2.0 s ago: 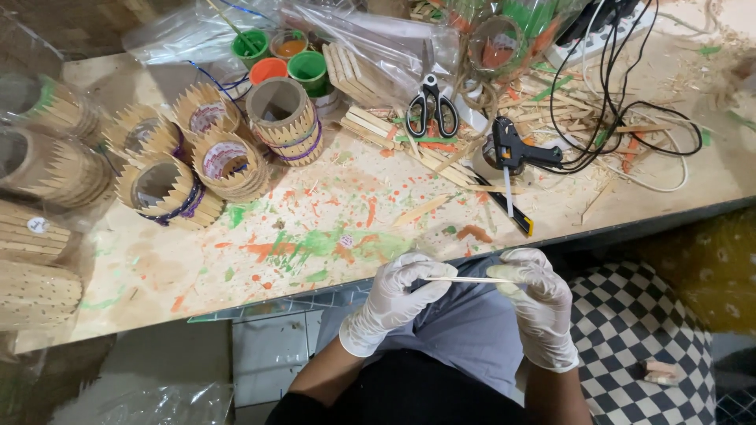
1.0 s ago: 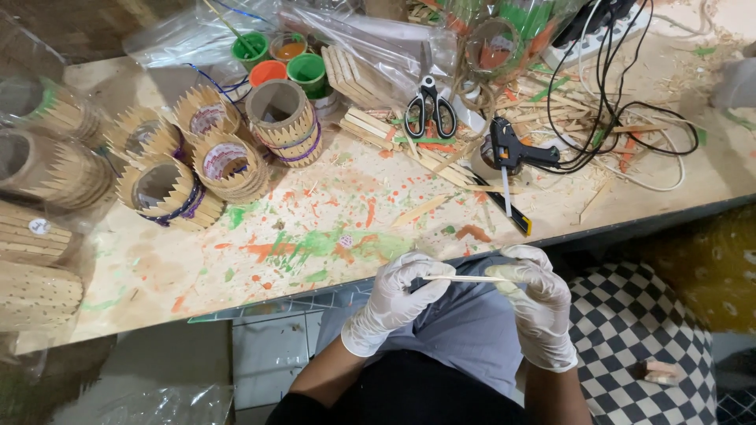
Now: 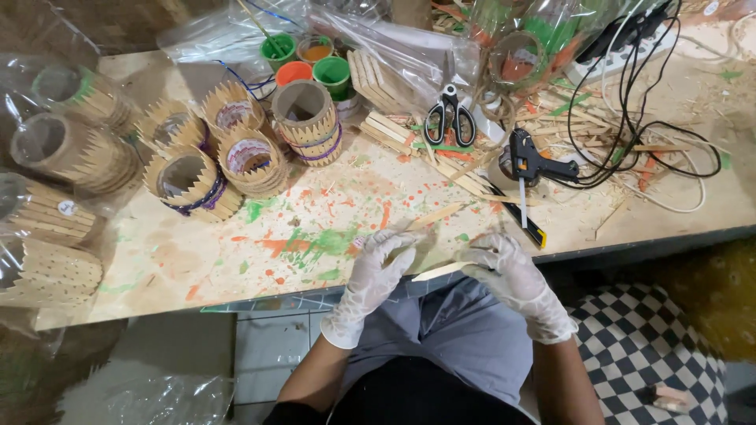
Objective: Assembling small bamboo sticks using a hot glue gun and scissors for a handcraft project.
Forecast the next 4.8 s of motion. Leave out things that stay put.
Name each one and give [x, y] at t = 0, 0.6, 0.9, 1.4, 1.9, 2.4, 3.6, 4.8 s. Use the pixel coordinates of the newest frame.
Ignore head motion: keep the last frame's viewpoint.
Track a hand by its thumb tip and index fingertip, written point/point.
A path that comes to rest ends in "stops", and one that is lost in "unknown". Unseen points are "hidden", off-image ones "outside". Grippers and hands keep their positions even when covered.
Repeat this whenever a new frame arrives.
pale flat bamboo stick: [442, 270] [441, 242] [444, 241] [442, 241] [446, 229] stops
pointed flat bamboo stick: [436, 216] [436, 216] [436, 216] [424, 210] [412, 214] [413, 223] [412, 219] [417, 217]
left hand: [418, 248]/[417, 238] [424, 230]/[415, 219] [418, 226]/[414, 216] [404, 228]/[401, 222] [401, 239]/[395, 232] [411, 248]/[407, 240] [411, 244]/[409, 237] [408, 240]/[409, 228]
right hand: [464, 271]/[465, 258] [457, 246]/[455, 233] [459, 243]/[459, 233] [460, 243]/[457, 230] [458, 242]/[459, 232] [464, 248]/[462, 230] stops

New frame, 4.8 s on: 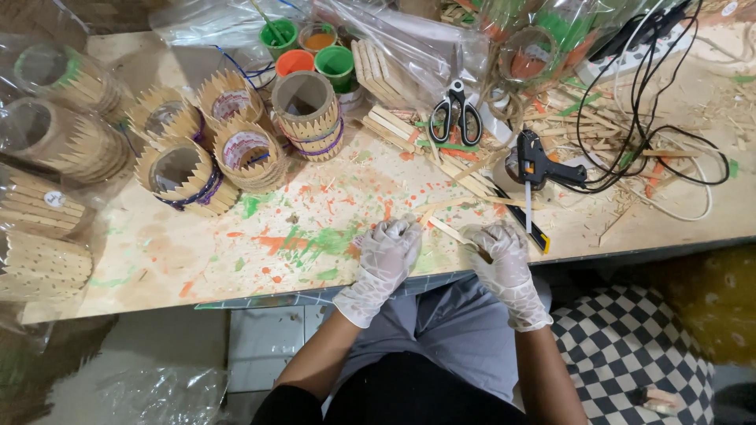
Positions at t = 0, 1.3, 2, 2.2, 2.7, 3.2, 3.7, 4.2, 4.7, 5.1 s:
black hot glue gun: [539, 164] [554, 160] [507, 210] [509, 203] [526, 202] [525, 212] [512, 216] stops
pale flat bamboo stick: [454, 234] [462, 235] [462, 235] [462, 235] [488, 249] [503, 245] stops
pointed flat bamboo stick: [422, 222] [430, 222] [428, 227] [430, 226] [448, 228] [465, 230] [441, 224] stops
left hand: [409, 242]/[411, 228] [421, 225]/[417, 232] [422, 244]/[419, 234] [420, 241]/[422, 222] [476, 247]/[474, 224] [454, 243]/[451, 235] [434, 239]/[431, 224] stops
right hand: [463, 255]/[467, 239] [550, 178]/[563, 142] [516, 221]/[505, 191] [509, 217]/[505, 184] [525, 213]/[524, 185] [520, 209]/[521, 196] [503, 224]/[507, 208] [487, 226]/[490, 208] [499, 228]/[497, 215] [514, 231]/[521, 217]

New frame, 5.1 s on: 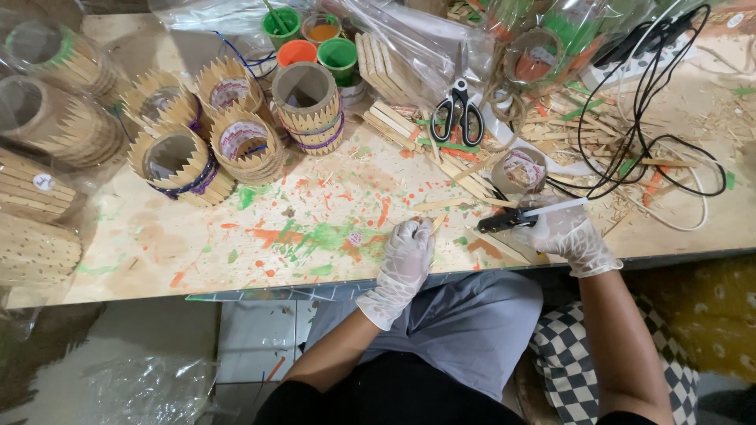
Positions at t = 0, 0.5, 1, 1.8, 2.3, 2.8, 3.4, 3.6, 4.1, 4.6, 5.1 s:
black hot glue gun: [509, 220] [541, 167] [527, 163] [528, 164] [527, 164] [528, 164] [530, 166] [537, 164] [537, 210] [511, 219] [511, 216]
pointed flat bamboo stick: [438, 222] [458, 232] [465, 232] [469, 235] [468, 236] [468, 235] [455, 248] stops
left hand: [431, 238]/[428, 222] [445, 242]/[449, 223] [461, 242]/[460, 227] [475, 227]/[459, 237] [483, 235]/[462, 242] [468, 245]/[456, 242] [427, 207]/[425, 204] [431, 196]/[424, 203] [428, 204]/[421, 204] [431, 218]/[434, 192] [427, 232]/[428, 212]
right hand: [512, 232]/[519, 218] [542, 183]/[548, 162] [545, 191]/[547, 152] [545, 192]/[546, 153] [544, 192]/[547, 154] [545, 192]/[546, 155] [548, 191]/[547, 155] [556, 192]/[552, 155] [557, 192]/[551, 196] [509, 238]/[509, 203] [516, 231]/[517, 202]

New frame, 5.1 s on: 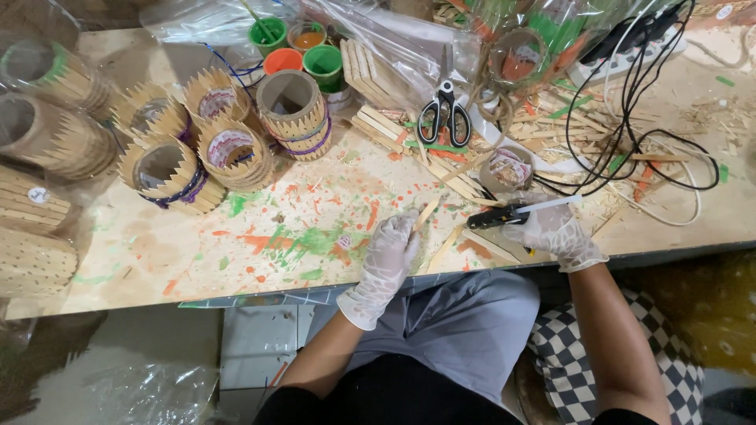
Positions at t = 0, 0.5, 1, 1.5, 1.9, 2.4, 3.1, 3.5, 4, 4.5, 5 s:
black hot glue gun: [500, 216] [500, 216] [530, 200] [537, 202] [536, 201] [536, 202] [534, 201] [545, 180] [521, 171] [522, 176] [529, 174]
pale flat bamboo stick: [490, 247] [490, 247] [490, 247] [490, 247] [490, 247] [490, 247] [490, 247] [490, 247] [462, 226] stops
pointed flat bamboo stick: [425, 214] [434, 226] [457, 231] [461, 230] [459, 230] [459, 230] [458, 232] [458, 233] [430, 223] [424, 230] hidden
left hand: [415, 234]/[415, 214] [421, 247]/[422, 233] [444, 255]/[445, 238] [448, 254]/[447, 235] [448, 255]/[446, 234] [445, 251]/[441, 240] [448, 240]/[435, 248] [447, 237]/[434, 244] [426, 243]/[421, 228] [418, 235]/[412, 227] [441, 178]/[444, 177]
right hand: [504, 231]/[505, 201] [502, 231]/[505, 201] [531, 217]/[540, 188] [539, 220]/[544, 195] [538, 219]/[544, 196] [538, 220]/[544, 196] [540, 219]/[547, 193] [546, 192]/[555, 175] [527, 193]/[535, 159] [537, 204]/[550, 160] [582, 247]/[597, 215]

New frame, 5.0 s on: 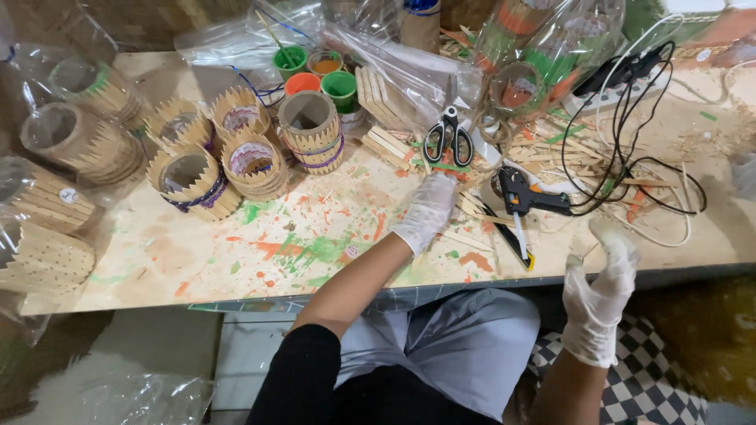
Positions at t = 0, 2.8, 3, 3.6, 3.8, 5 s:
tan flat bamboo stick: hidden hidden hidden [478, 209] [498, 271] [507, 278]
narrow bamboo stick: hidden hidden hidden [447, 199] [461, 253] [476, 275]
left hand: [447, 196]/[450, 195] [427, 152]/[428, 137] [447, 168]/[438, 150] [461, 219]/[452, 217] [470, 275]/[464, 269] [463, 250]/[480, 232]

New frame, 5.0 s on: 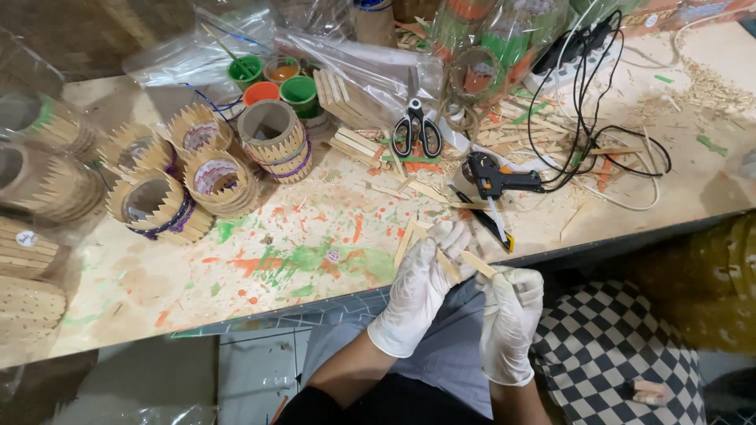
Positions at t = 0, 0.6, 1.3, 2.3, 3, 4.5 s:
black hot glue gun: [495, 177] [495, 177] [495, 177] [495, 177] [494, 172] [522, 217]
tan flat bamboo stick: [477, 264] [561, 263] [533, 269] [477, 256] [464, 231] hidden
pale pointed bamboo stick: hidden hidden [430, 199] [449, 250] [449, 222] [474, 207]
left hand: [431, 242]/[447, 223] [435, 181]/[419, 164] [428, 231]/[416, 227] [477, 279]/[479, 278] [463, 252]/[462, 257] [475, 239]/[467, 244]
right hand: [498, 276]/[508, 280] [575, 281]/[579, 294] [546, 290]/[562, 299] [489, 279]/[497, 275] [523, 209]/[516, 163] [520, 221]/[520, 213]

